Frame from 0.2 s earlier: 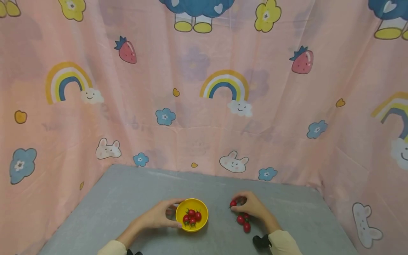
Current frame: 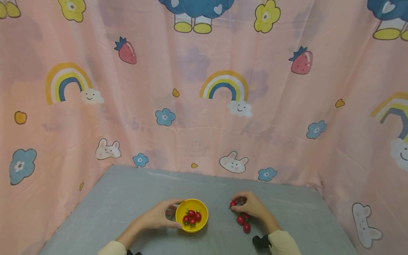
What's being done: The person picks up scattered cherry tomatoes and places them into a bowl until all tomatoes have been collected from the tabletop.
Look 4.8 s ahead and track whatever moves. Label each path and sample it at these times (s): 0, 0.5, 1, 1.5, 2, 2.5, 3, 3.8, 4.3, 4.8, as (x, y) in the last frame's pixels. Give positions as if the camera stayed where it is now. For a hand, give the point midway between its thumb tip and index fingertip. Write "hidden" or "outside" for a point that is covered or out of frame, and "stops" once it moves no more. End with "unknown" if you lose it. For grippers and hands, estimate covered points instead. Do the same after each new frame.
red cherry tomato: (233, 204) (235, 203) (236, 200) (233, 197) (224, 194) (212, 195) (203, 203) (199, 222) stops
right hand: (237, 203) (239, 201) (240, 199) (238, 196) (229, 193) (217, 194) (208, 201) (210, 204) (226, 202) (243, 203)

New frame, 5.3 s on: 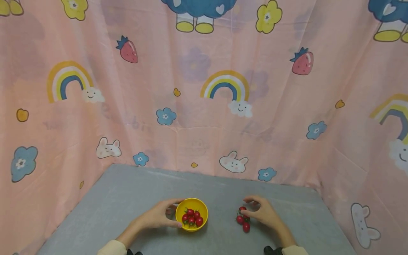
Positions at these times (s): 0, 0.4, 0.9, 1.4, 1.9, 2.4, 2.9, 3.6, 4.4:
red cherry tomato: (242, 210) (242, 210) (243, 209) (243, 208) (243, 207) (242, 203) (234, 198) (221, 196) (203, 199)
right hand: (247, 204) (246, 205) (245, 207) (245, 207) (246, 206) (244, 202) (237, 198) (225, 195) (208, 198)

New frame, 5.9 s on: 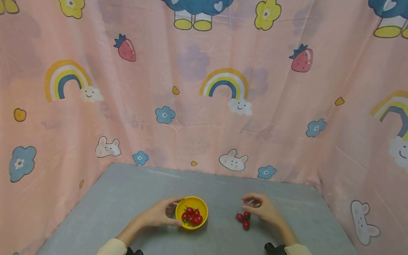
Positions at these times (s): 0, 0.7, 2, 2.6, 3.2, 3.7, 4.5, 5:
red cherry tomato: (247, 215) (247, 215) (246, 214) (246, 214) (246, 214) (247, 211) (248, 207) (243, 203)
right hand: (247, 202) (254, 208) (251, 212) (252, 209) (248, 210) (250, 210) (253, 206) (248, 203)

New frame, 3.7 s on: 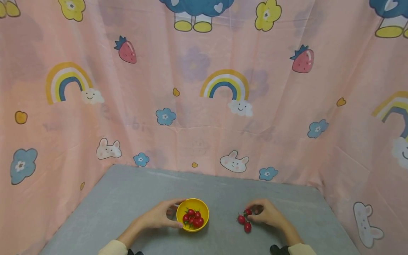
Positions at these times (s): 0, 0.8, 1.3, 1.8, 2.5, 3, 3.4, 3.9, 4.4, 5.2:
red cherry tomato: (248, 212) (250, 208) (245, 205) (236, 203) (227, 201) (220, 200) (212, 200) (203, 201) (201, 214) (201, 214)
right hand: (251, 212) (254, 208) (249, 205) (241, 203) (231, 200) (224, 199) (217, 200) (208, 200) (213, 201) (249, 211)

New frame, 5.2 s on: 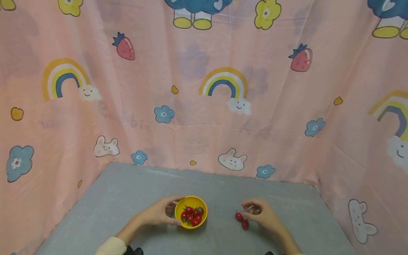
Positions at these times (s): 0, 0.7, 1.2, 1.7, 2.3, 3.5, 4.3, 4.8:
red cherry tomato: (245, 225) (245, 225) (245, 222) (245, 220) (246, 210) (225, 200) (205, 200) (198, 203)
right hand: (247, 208) (250, 220) (248, 221) (248, 218) (249, 209) (229, 199) (210, 199) (203, 200)

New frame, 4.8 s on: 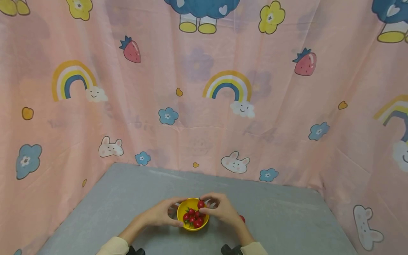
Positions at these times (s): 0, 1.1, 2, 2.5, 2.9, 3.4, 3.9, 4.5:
red cherry tomato: (201, 205) (203, 214) stops
red cherry tomato: (242, 219) (242, 219) (242, 219) (242, 219) (242, 219) (242, 218) (242, 216) (237, 208)
right hand: (205, 202) (241, 206) (246, 213) (247, 213) (245, 217) (245, 218) (246, 215) (241, 208)

